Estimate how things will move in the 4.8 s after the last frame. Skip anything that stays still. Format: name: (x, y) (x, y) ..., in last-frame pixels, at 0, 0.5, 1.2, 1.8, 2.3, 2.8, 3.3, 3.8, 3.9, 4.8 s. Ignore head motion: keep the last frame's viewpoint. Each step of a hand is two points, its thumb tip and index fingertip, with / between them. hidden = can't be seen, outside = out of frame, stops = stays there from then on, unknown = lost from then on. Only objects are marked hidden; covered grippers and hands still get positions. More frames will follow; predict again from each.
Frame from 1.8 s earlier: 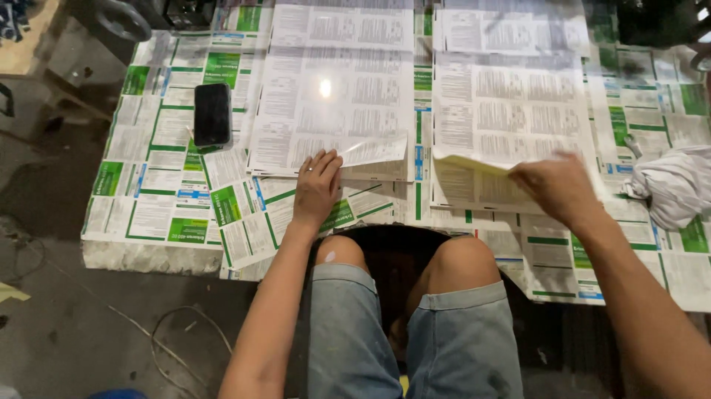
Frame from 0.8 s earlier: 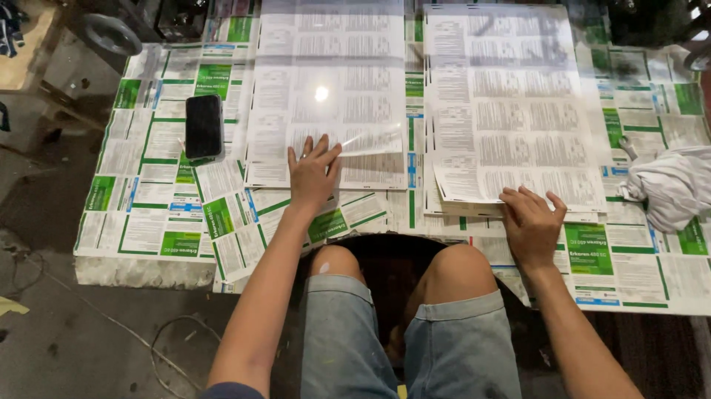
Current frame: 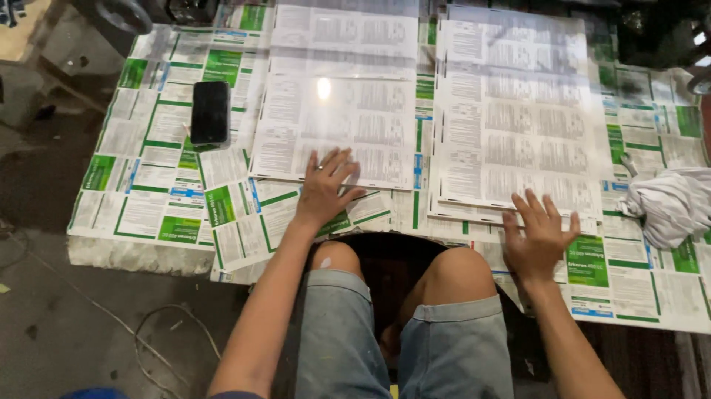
printed label sheet: (515, 102) (514, 78) (522, 61) hidden hidden hidden hidden hidden hidden hidden
printed label sheet: (336, 116) (346, 93) (356, 80) (351, 73) (354, 68) (356, 52) (352, 23) (352, 23) (352, 23) hidden
printed label sheet: hidden hidden (518, 133) (533, 120) (522, 114) (521, 111) (521, 107) (514, 78) (515, 74) (523, 49)
printed label sheet: hidden hidden hidden hidden hidden hidden (348, 101) (348, 101) (348, 101) (359, 71)
left hand: (363, 192)/(353, 164) (360, 177)/(355, 165) (345, 161)/(340, 159) (344, 170)/(339, 148) (347, 168)/(351, 150) (351, 149)/(355, 133) (359, 164)/(351, 135) (352, 181)/(348, 163) (353, 184)/(349, 165) (347, 170)/(348, 154)
right hand: (505, 214)/(511, 197) (488, 182)/(504, 148) (481, 224)/(485, 173) (510, 206)/(508, 200) (489, 211)/(504, 189) (487, 210)/(505, 189) (488, 214)/(506, 189) (482, 192)/(504, 156) (480, 186)/(503, 150) (475, 231)/(483, 175)

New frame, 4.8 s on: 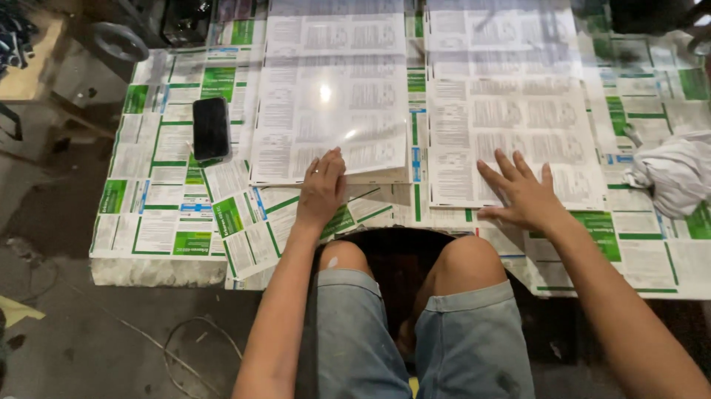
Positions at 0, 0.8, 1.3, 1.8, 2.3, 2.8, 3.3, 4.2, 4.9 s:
printed label sheet: (333, 80) (337, 87) (335, 89) (323, 88) (325, 59) (324, 45) hidden hidden hidden
printed label sheet: (509, 122) (516, 99) (523, 106) (522, 103) (516, 103) (513, 108) (512, 112) (512, 65) (503, 38)
printed label sheet: hidden hidden hidden hidden (333, 107) (333, 107) (333, 107) (333, 107) (336, 92)
left hand: (342, 176)/(340, 160) (329, 176)/(330, 156) (322, 174)/(322, 153) (337, 177)/(336, 157) (347, 133)/(345, 113) (349, 197)/(340, 166) (335, 197)/(336, 179) (339, 193)/(332, 172) (328, 188)/(328, 176)
right hand: (479, 221)/(480, 163) (509, 182)/(523, 179) (533, 154)/(542, 153) (522, 208)/(516, 199) (520, 209)/(515, 198) (516, 210)/(506, 193) (491, 218)/(482, 193) (491, 153)/(506, 113) (506, 237)/(518, 174)

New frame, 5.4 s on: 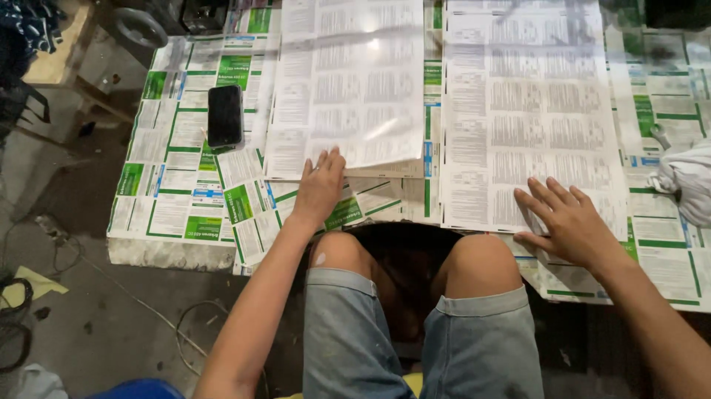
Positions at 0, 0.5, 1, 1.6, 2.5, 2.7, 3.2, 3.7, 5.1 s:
printed label sheet: (350, 72) (344, 60) (344, 33) (344, 33) hidden hidden hidden hidden hidden
printed label sheet: (531, 116) (539, 106) (520, 98) (511, 68) (508, 23) (508, 23) hidden hidden hidden
printed label sheet: hidden hidden (329, 112) (329, 112) (326, 88) (319, 82) (342, 84) (347, 60) (343, 15)
printed label sheet: hidden hidden hidden (472, 189) (518, 110) (519, 86) (520, 98) (520, 93) (513, 54)
printed label sheet: hidden hidden hidden hidden hidden hidden hidden (370, 171) (339, 88)
left hand: (341, 172)/(339, 160) (339, 155)/(344, 139) (351, 175)/(344, 148) (340, 180)/(340, 167) (332, 166)/(331, 162) (322, 143)/(321, 139) (331, 184)/(342, 169) (339, 152)/(345, 139) (337, 174)/(336, 166)
right hand: (518, 237)/(520, 190) (547, 211)/(543, 200) (514, 226)/(515, 193) (484, 186)/(501, 143) (512, 192)/(502, 173) (535, 153)/(529, 147) (505, 205)/(504, 190) (499, 202)/(514, 182) (488, 164)/(505, 121)

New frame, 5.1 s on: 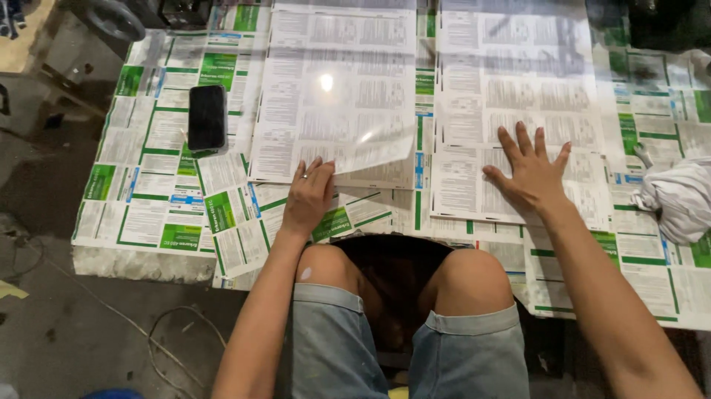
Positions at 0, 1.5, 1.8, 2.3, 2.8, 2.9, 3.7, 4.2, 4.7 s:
printed label sheet: (338, 86) (345, 85) (342, 80) (342, 53) (338, 28) (338, 28) hidden hidden hidden
printed label sheet: (472, 183) (530, 108) (528, 103) (522, 105) (516, 104) (513, 101) (504, 38) (504, 38) hidden
printed label sheet: hidden hidden hidden (330, 125) (330, 125) (330, 125) (334, 84) (330, 83) (338, 93)
printed label sheet: hidden hidden hidden hidden hidden hidden (513, 136) (516, 106) (521, 100)
left hand: (331, 176)/(331, 167) (332, 189)/(338, 168) (328, 189)/(336, 170) (339, 149)/(346, 133) (353, 196)/(342, 161) (350, 194)/(341, 169) (334, 178)/(338, 166) (333, 174)/(337, 157) (334, 193)/(341, 170)
right hand: (485, 171)/(502, 128) (500, 213)/(504, 198) (490, 216)/(508, 194) (487, 215)/(509, 193) (479, 215)/(504, 183) (481, 212)/(504, 174) (475, 185)/(487, 132) (520, 188)/(516, 185) (506, 216)/(511, 194)

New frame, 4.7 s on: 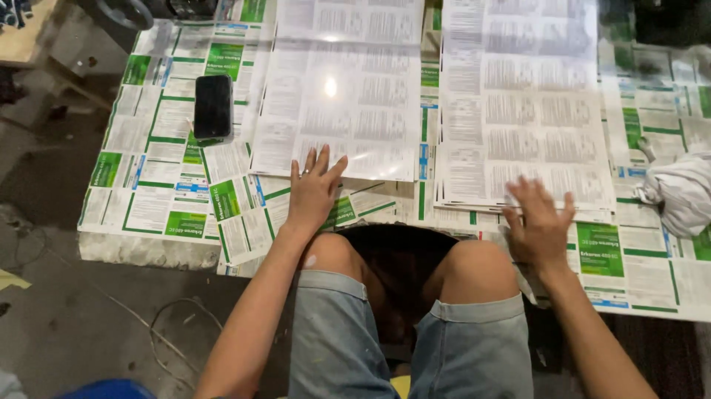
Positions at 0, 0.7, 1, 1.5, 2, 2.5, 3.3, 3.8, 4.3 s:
printed label sheet: (342, 80) (341, 59) (345, 44) (339, 18) (339, 18) hidden hidden hidden hidden
printed label sheet: (522, 91) (519, 100) (521, 94) (521, 89) (519, 52) (516, 32) hidden hidden hidden
printed label sheet: hidden hidden (366, 157) (366, 157) (339, 83) (339, 73) (336, 74) (346, 66) (350, 48)
printed label sheet: hidden hidden hidden hidden (475, 179) (475, 179) (537, 94) (526, 94) (531, 92)
left hand: (336, 182)/(344, 159) (336, 158)/(342, 136) (344, 133)/(347, 111) (352, 179)/(340, 149) (346, 170)/(343, 158) (339, 164)/(339, 159) (328, 159)/(333, 142) (343, 164)/(348, 146) (351, 133)/(356, 115)
right hand: (505, 207)/(510, 185) (496, 212)/(520, 185) (494, 214)/(515, 185) (496, 220)/(515, 181) (495, 167)/(513, 128) (480, 193)/(503, 137) (532, 166)/(535, 166) (512, 201)/(510, 191) (512, 201)/(509, 181)

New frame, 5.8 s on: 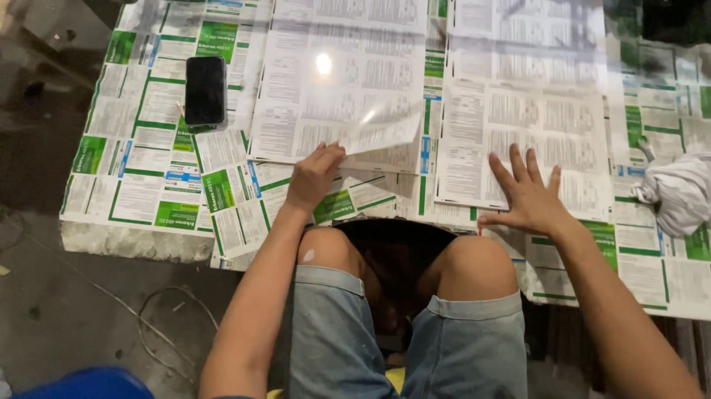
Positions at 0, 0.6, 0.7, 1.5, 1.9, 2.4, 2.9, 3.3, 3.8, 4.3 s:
printed label sheet: (342, 69) (332, 58) (349, 60) (356, 42) (354, 24) outside outside hidden hidden hidden
printed label sheet: (524, 127) (562, 79) (541, 98) (532, 88) (533, 85) (530, 86) (533, 28) (535, 18) (535, 18) hidden
printed label sheet: hidden hidden hidden hidden (372, 142) (339, 95) (344, 65) (345, 58) (343, 62) (349, 62)
printed label sheet: hidden hidden hidden hidden hidden hidden (532, 144) (532, 144) (538, 100) (548, 103)
left hand: (338, 158)/(341, 154) (324, 144)/(322, 139) (335, 159)/(337, 150) (345, 145)/(348, 127) (355, 123)/(351, 88) (353, 170)/(348, 159) (345, 158)/(346, 151) (351, 159)/(351, 147) (346, 154)/(350, 143) (337, 164)/(345, 148)
right hand: (481, 216)/(496, 153) (552, 163)/(547, 155) (512, 194)/(511, 177) (497, 200)/(522, 172) (495, 200)/(516, 174) (485, 210)/(503, 175) (485, 166)/(508, 121) (473, 196)/(488, 136) (530, 157)/(530, 157) (511, 194)/(524, 200)

